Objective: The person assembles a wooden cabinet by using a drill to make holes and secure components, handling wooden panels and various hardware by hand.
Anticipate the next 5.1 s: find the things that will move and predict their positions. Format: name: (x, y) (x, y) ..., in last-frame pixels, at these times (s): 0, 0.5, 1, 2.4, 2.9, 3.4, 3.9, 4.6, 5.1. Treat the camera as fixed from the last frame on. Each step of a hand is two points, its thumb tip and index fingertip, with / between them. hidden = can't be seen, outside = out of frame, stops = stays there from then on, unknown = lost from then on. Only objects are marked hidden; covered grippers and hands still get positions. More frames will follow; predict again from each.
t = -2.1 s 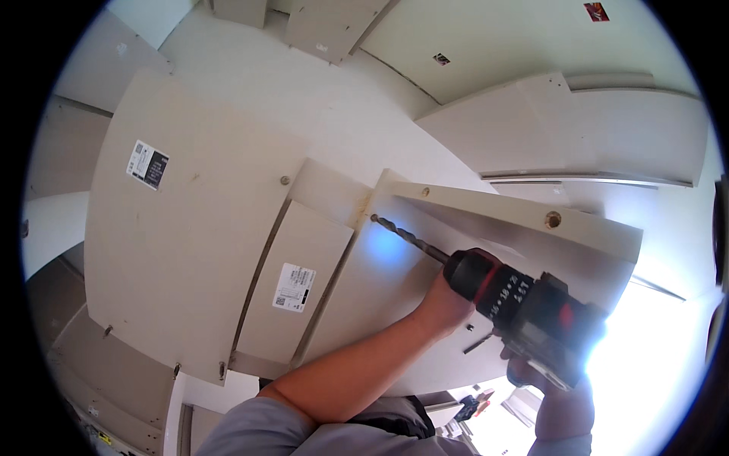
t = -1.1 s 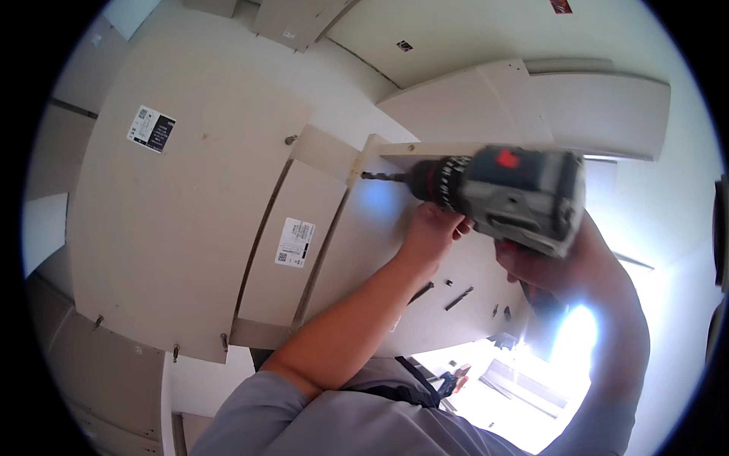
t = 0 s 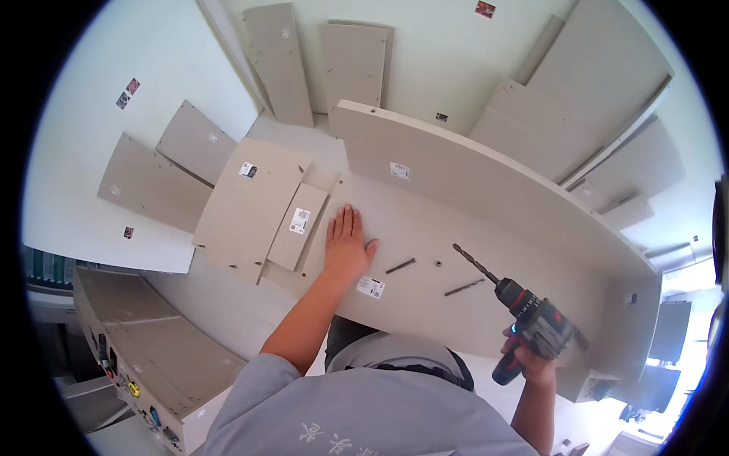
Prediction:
black and grey cordless drill with red trim: (539, 323) (528, 332) (483, 375) (506, 332) (517, 295) (520, 302) stops
long thick twist drill bit: (475, 263) (457, 272) (467, 288) (511, 275) stops
short dark drill bit: (400, 266) (400, 266) (400, 266) (404, 259) (439, 264) (468, 273) stops
left hand: (374, 240)/(354, 212) (466, 313)/(477, 302) (484, 299)/(485, 319) (400, 295)/(397, 263) (432, 305)/(433, 271) (306, 326)/(286, 308) (292, 437)/(294, 440) (183, 416)/(185, 415) (149, 402)/(146, 397)
right hand: (516, 353)/(520, 322) (501, 352)/(502, 324) (471, 371)/(484, 352) (509, 351)/(522, 326) (526, 319)/(541, 298) (435, 348)/(435, 336) (358, 351)/(356, 340) (263, 305)/(266, 304) (238, 294)/(240, 293)

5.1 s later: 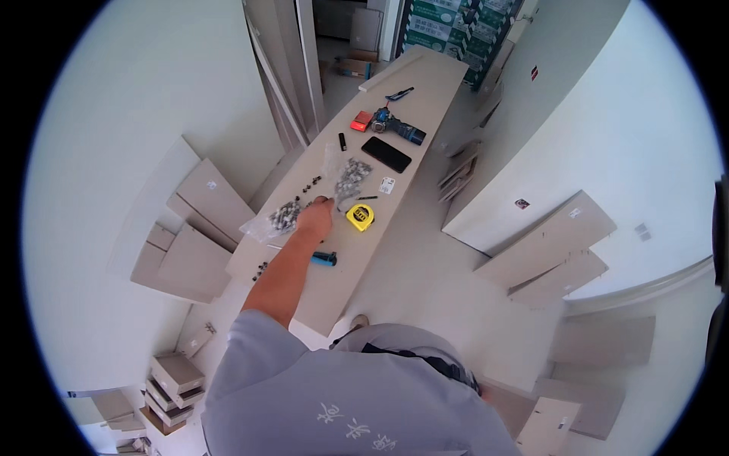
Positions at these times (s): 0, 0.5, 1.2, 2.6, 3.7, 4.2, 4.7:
metal connector pin with white tip: hidden hidden hidden (533, 454) (553, 428) stops
left hand: (327, 211)/(331, 202) (338, 202)/(333, 202) (333, 203)/(330, 201) (519, 448)/(517, 450) (539, 424)/(535, 424) stops
right hand: (472, 382)/(471, 379) (450, 399)/(450, 397) (448, 393)/(451, 392) (511, 452)/(509, 446) outside stops

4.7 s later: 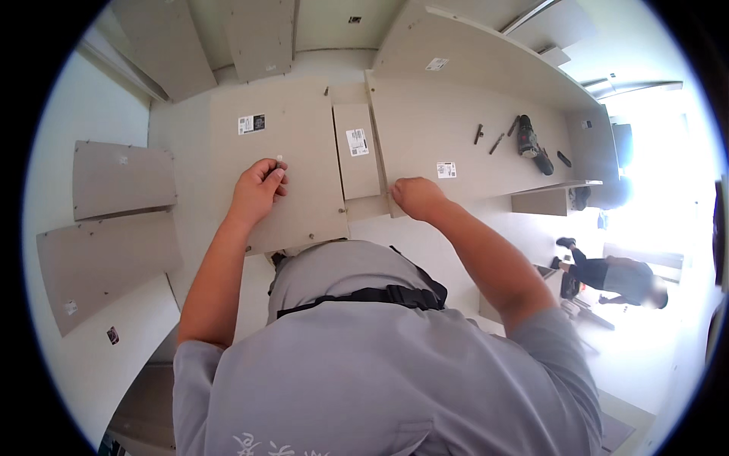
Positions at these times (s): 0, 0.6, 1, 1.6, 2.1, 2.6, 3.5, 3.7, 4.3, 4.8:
black and grey cordless drill with red trim: (527, 140) (527, 140) (527, 140) (527, 140) (527, 140) (527, 140) (527, 140) (527, 140) (526, 139) (555, 164)
metal connector pin with white tip: (278, 162) (394, 218) (398, 96) hidden hidden (375, 85) stops
left hand: (281, 172)/(285, 168) (381, 225)/(385, 215) (316, 162)/(303, 132) (313, 162)/(299, 135) (312, 164)/(299, 136) (308, 162)/(296, 135) (294, 165)/(288, 139) (272, 162)/(267, 138) (444, 170)/(446, 149) (452, 169)/(455, 148)
right hand: (395, 192)/(403, 198) (403, 215)/(396, 230) (394, 95)/(395, 103) (372, 80)/(383, 86) (372, 87)/(384, 93) (376, 92)/(388, 97) (477, 227)/(477, 225) (511, 190)/(512, 186) (523, 159)/(525, 139) (535, 179)/(539, 163)

